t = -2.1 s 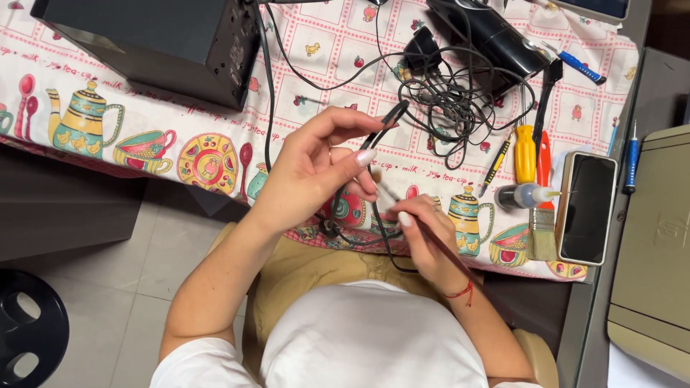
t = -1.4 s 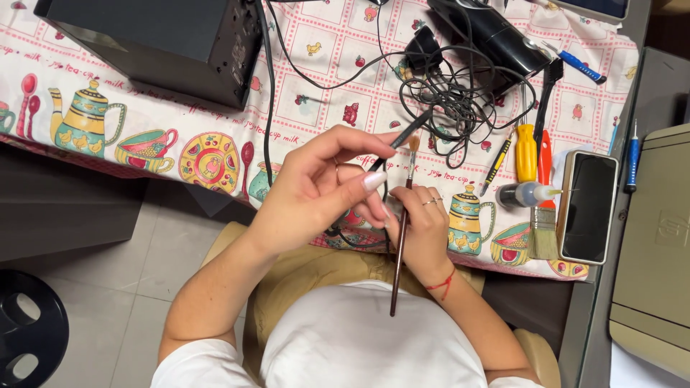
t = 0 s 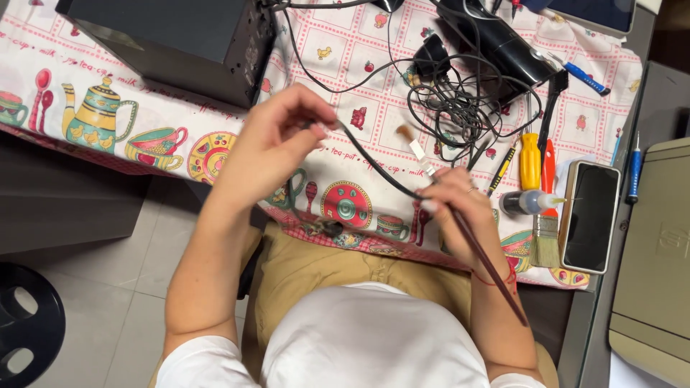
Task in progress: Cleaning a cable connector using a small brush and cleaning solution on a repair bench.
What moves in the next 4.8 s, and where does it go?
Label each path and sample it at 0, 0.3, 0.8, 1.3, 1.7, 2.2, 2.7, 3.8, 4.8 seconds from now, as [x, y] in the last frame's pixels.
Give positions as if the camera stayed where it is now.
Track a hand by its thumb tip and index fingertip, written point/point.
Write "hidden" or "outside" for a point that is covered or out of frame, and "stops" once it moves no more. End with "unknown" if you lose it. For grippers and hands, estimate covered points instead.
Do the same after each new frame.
long maroon-handled paintbrush: [459, 221] [473, 188] [425, 168] [452, 249] [456, 231] [429, 255] [431, 224] [458, 186] [427, 227]
thick black power cable with plug: [383, 172] [399, 184] [375, 178] [376, 188] [377, 187] [374, 189] stops
left hand: [317, 134]/[334, 113] [317, 189]/[324, 138] [334, 240]/[342, 247] [335, 234]/[342, 247] [334, 232]/[341, 245] [334, 230]/[342, 245] [330, 227]/[337, 241] [327, 225]/[334, 238] [337, 244]/[333, 247]
right hand: [429, 201]/[418, 197] [445, 178]/[439, 178] [384, 161]/[395, 153] [396, 229]/[377, 221] [411, 204]/[397, 206] [371, 233]/[367, 239] [402, 185]/[395, 186] [412, 158]/[404, 163] [394, 194]/[387, 194]

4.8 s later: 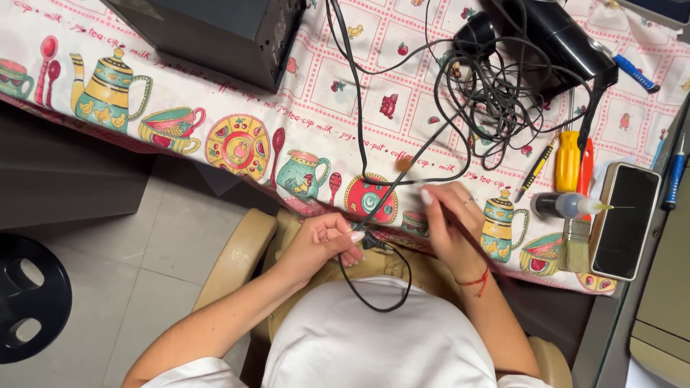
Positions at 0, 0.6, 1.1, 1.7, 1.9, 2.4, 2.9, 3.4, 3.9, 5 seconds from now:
long maroon-handled paintbrush: [460, 228] [505, 225] [470, 222] [530, 261] [532, 261] [508, 261] [464, 278] [488, 207] [478, 180] [486, 176]
thick black power cable with plug: [396, 182] [395, 182] [394, 182] [410, 179] [433, 163] [415, 176] [378, 183] stops
left hand: [358, 238]/[354, 241] [358, 236]/[353, 238] [357, 233]/[351, 235] [399, 214]/[406, 205] [426, 167]/[434, 145] [403, 204]/[406, 188] [368, 210]/[367, 192] [374, 216]/[367, 201] stops
right hand: [426, 192]/[418, 191] [457, 198]/[431, 206] [444, 189]/[436, 183] [510, 226]/[524, 224] [510, 233]/[519, 235] [480, 245]/[481, 234] [448, 284]/[414, 269] [456, 201]/[441, 202] [443, 173]/[433, 177] [452, 158]/[437, 159]

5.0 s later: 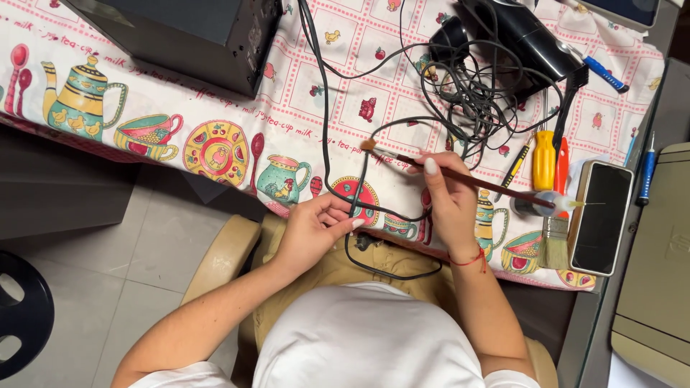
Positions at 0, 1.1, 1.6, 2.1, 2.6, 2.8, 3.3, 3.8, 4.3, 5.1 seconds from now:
long maroon-handled paintbrush: [464, 179] [461, 218] [510, 218] [474, 245] [457, 197] [471, 193] [469, 208] [480, 181] [525, 187] [574, 232]
thick black power cable with plug: [361, 183] [363, 185] [362, 189] [380, 198] [379, 197] [380, 196] [380, 195] [378, 180] [391, 155] [422, 174]
left hand: [357, 223]/[350, 210] [353, 213]/[362, 223] [352, 225]/[346, 222] [362, 231]/[365, 229] [373, 230]/[380, 235] [375, 229]/[382, 236] [377, 234]/[378, 242] [368, 219]/[363, 220] [382, 169]/[374, 168] [406, 177]/[416, 173]
right hand: [430, 162]/[416, 163] [428, 210]/[411, 210] [506, 210]/[471, 202] [430, 233]/[419, 228] [424, 180]/[421, 177] [435, 174]/[429, 172] [433, 186]/[429, 178] [451, 165]/[440, 166] [506, 167]/[484, 165] [567, 222]/[541, 234]

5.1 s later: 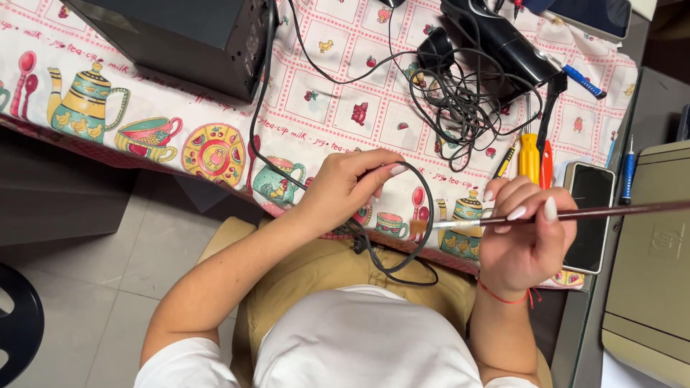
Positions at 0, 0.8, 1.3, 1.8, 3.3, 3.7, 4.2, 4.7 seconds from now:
long maroon-handled paintbrush: [552, 216] [554, 262] [540, 269] [539, 277] [461, 299] [426, 243] [435, 262] [453, 265]
thick black power cable with plug: [410, 167] [401, 152] [396, 142] [397, 141] [383, 114] [383, 117] stops
left hand: [395, 170]/[405, 167] [382, 152]/[387, 161] [372, 143]/[379, 148] [368, 141]/[374, 151] [347, 132]/[355, 139] [352, 134]/[359, 136] [360, 136]/[361, 138] [362, 136]/[363, 140]
right hand: [545, 206]/[522, 219] [535, 250]/[513, 253] [518, 255]/[503, 247] [516, 262]/[492, 253] [436, 283]/[430, 272] [388, 224]/[384, 226] [401, 232]/[402, 230] [422, 226]/[424, 229]

